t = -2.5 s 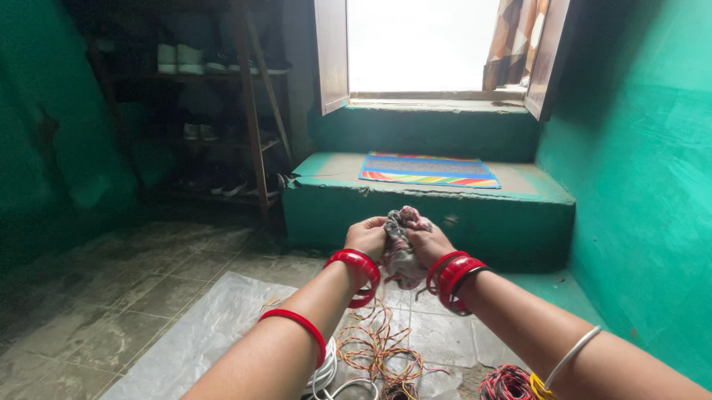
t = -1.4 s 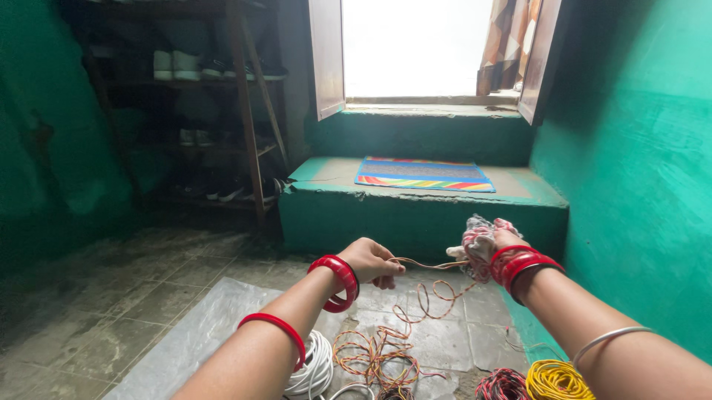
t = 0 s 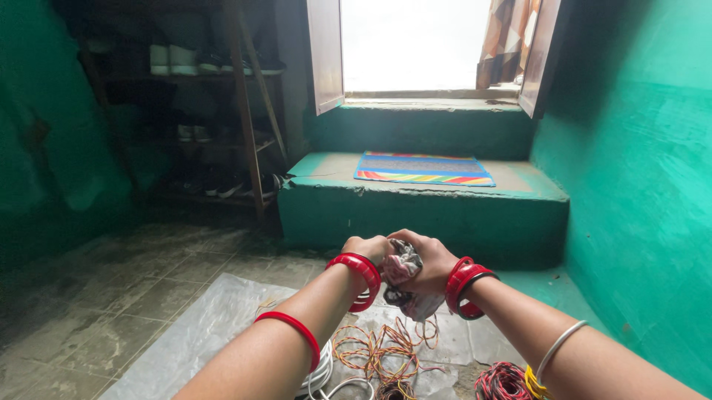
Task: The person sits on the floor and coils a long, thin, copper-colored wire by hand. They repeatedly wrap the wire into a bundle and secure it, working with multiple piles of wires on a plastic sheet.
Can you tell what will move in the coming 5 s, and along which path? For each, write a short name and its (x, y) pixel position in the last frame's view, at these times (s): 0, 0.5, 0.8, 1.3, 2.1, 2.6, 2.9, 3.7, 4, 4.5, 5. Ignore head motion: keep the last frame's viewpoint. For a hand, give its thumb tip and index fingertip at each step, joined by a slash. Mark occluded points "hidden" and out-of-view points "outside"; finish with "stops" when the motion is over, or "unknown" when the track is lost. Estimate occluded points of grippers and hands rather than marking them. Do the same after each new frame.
thin copper-colored twisted wire: (384, 344) (397, 339) stops
pink and grey patterned rag: (409, 280) (432, 276) (439, 280) (437, 279) (442, 296) (436, 301) (444, 303) (440, 298) (434, 297) (441, 298) (440, 287)
left hand: (388, 250)/(389, 254) (399, 255)/(400, 255) (385, 257)/(387, 256) (394, 271)/(400, 265) (387, 266)/(395, 263) (384, 270)/(390, 266) (390, 276)/(390, 270) (392, 274)/(395, 268) (390, 273)/(388, 266) (389, 288)/(396, 282) (378, 245)/(384, 245)
right hand: (390, 281)/(387, 242) (421, 254)/(411, 238) (430, 269)/(418, 256) (433, 262)/(416, 257) (413, 272)/(412, 265) (407, 270)/(407, 266) (414, 278)/(410, 271) (410, 272)/(409, 267) (405, 274)/(405, 264) (410, 273)/(409, 267) (422, 251)/(420, 255)

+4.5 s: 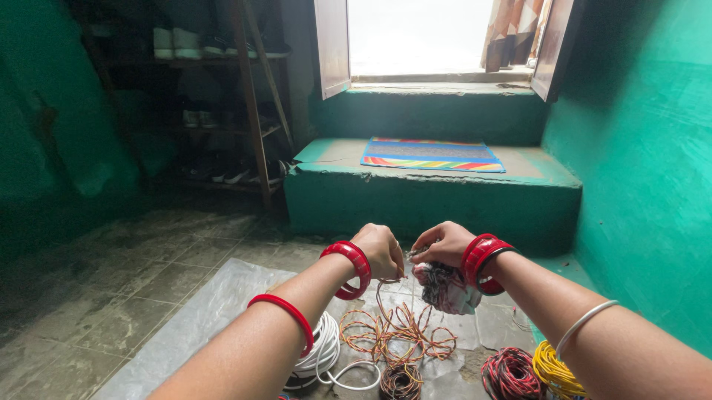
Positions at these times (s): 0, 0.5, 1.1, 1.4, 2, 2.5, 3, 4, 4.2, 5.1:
pink and grey patterned rag: (447, 286) (447, 274) (428, 290) (443, 280) (456, 270) (457, 270) (469, 282) (441, 281) (445, 283) (463, 311)
left hand: (395, 274)/(402, 269) (384, 231)/(390, 232) (394, 233)/(407, 234) (399, 242)/(398, 251) (431, 231)/(426, 252) (430, 261)/(431, 267) (428, 222)/(431, 243) (419, 225)/(422, 238) (409, 200)/(418, 214) (379, 202)/(397, 204)
right hand: (416, 260)/(415, 254) (429, 238)/(427, 242) (405, 254)/(401, 256) (416, 243)/(412, 244) (440, 234)/(436, 226) (437, 250)/(438, 235) (430, 254)/(448, 247) (427, 252)/(416, 241) (428, 254)/(420, 250) (441, 288)/(443, 273)

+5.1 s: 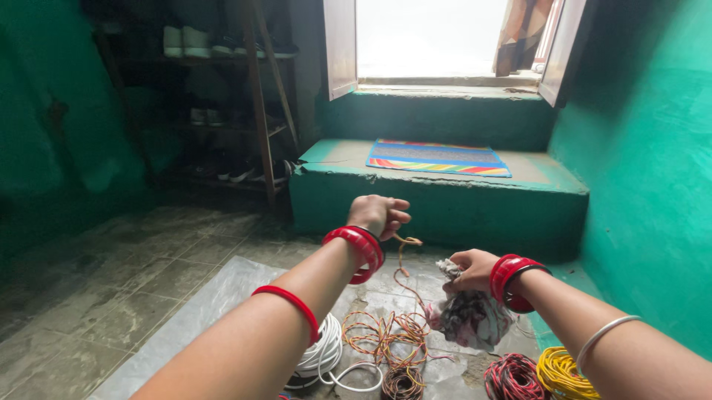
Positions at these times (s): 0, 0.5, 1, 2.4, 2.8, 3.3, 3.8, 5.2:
pink and grey patterned rag: (469, 313) (450, 381) stops
left hand: (387, 201)/(405, 204) (416, 184)/(426, 192) (385, 211)/(380, 213) (413, 199)/(418, 204) (375, 232)/(373, 241) (393, 226)/(398, 243) (403, 207)/(414, 228) (388, 187)/(397, 199)
right hand: (448, 290)/(449, 275) (401, 234)/(399, 230) (387, 250)/(374, 249) (389, 238)/(388, 249) (380, 254)/(380, 260) (408, 230)/(406, 236) (416, 208)/(416, 218) (372, 239)/(376, 250)

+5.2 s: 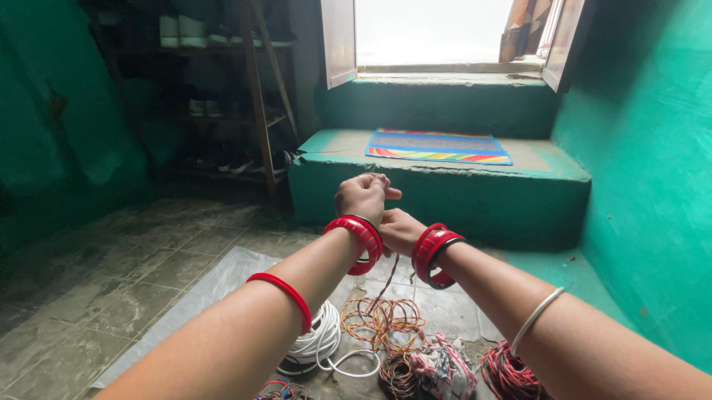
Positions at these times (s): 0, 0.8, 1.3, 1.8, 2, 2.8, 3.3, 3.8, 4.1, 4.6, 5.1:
left hand: (381, 176)/(390, 188) (380, 227)/(384, 244) (394, 195)/(402, 198) (411, 173)/(414, 182) (413, 167)/(419, 172) (379, 210)/(376, 213) (374, 249)/(376, 262) (416, 201)/(422, 216) (425, 179)/(431, 187) (411, 173)/(418, 178) (392, 189)/(388, 191)
right hand: (365, 228)/(370, 240) (392, 223)/(390, 227) (408, 187)/(396, 186) (417, 184)/(408, 183) (410, 190)/(404, 191) (376, 257)/(368, 253) (395, 248)/(391, 243) (426, 193)/(412, 190) (425, 188)/(414, 176) (397, 231)/(388, 220) (367, 231)/(368, 230)

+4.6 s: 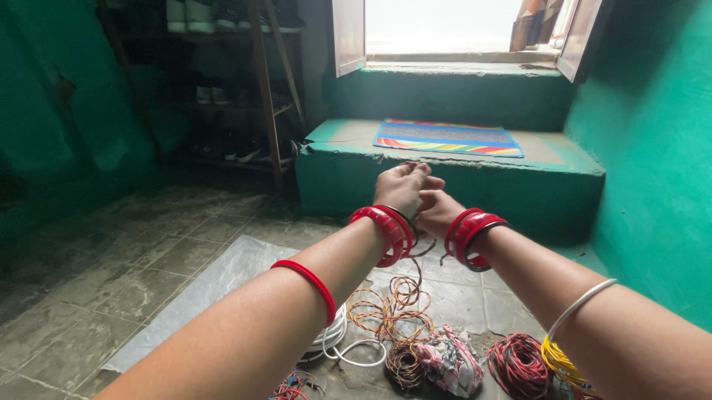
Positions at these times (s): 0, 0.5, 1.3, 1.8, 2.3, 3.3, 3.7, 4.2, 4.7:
left hand: (425, 163)/(432, 168) (405, 179)/(401, 181) (403, 220)/(383, 212) (375, 203)/(361, 202) (374, 209)/(373, 215) (443, 174)/(460, 200) (456, 175)/(469, 192) (455, 168)/(469, 182) (408, 167)/(418, 180)
right hand: (409, 223)/(400, 212) (379, 222)/(380, 221) (395, 233)/(400, 232) (385, 211)/(384, 215) (406, 198)/(397, 203) (468, 168)/(460, 172) (451, 161)/(449, 182) (456, 178)/(448, 192) (404, 209)/(401, 216)

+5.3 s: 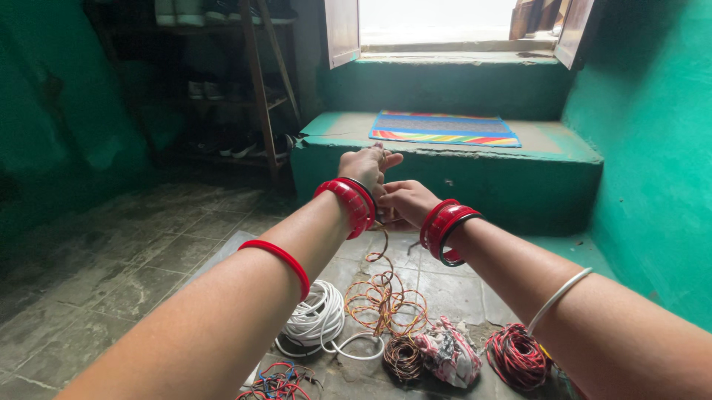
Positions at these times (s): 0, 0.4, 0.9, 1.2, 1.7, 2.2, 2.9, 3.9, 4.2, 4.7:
left hand: (376, 147)/(390, 154) (365, 144)/(371, 152) (382, 193)/(372, 197) (375, 194)/(366, 197) (372, 216)/(369, 226) (402, 165)/(412, 190) (384, 130)/(392, 146) (373, 199)/(367, 216) (373, 185)/(376, 201) (390, 129)/(385, 147)
right hand: (376, 199)/(371, 198) (371, 197)/(361, 191) (376, 235)/(370, 229) (373, 234)/(362, 229) (410, 201)/(392, 202) (424, 175)/(415, 171) (379, 188)/(377, 189) (377, 204)/(376, 198) (386, 183)/(379, 177) (413, 137)/(388, 150)

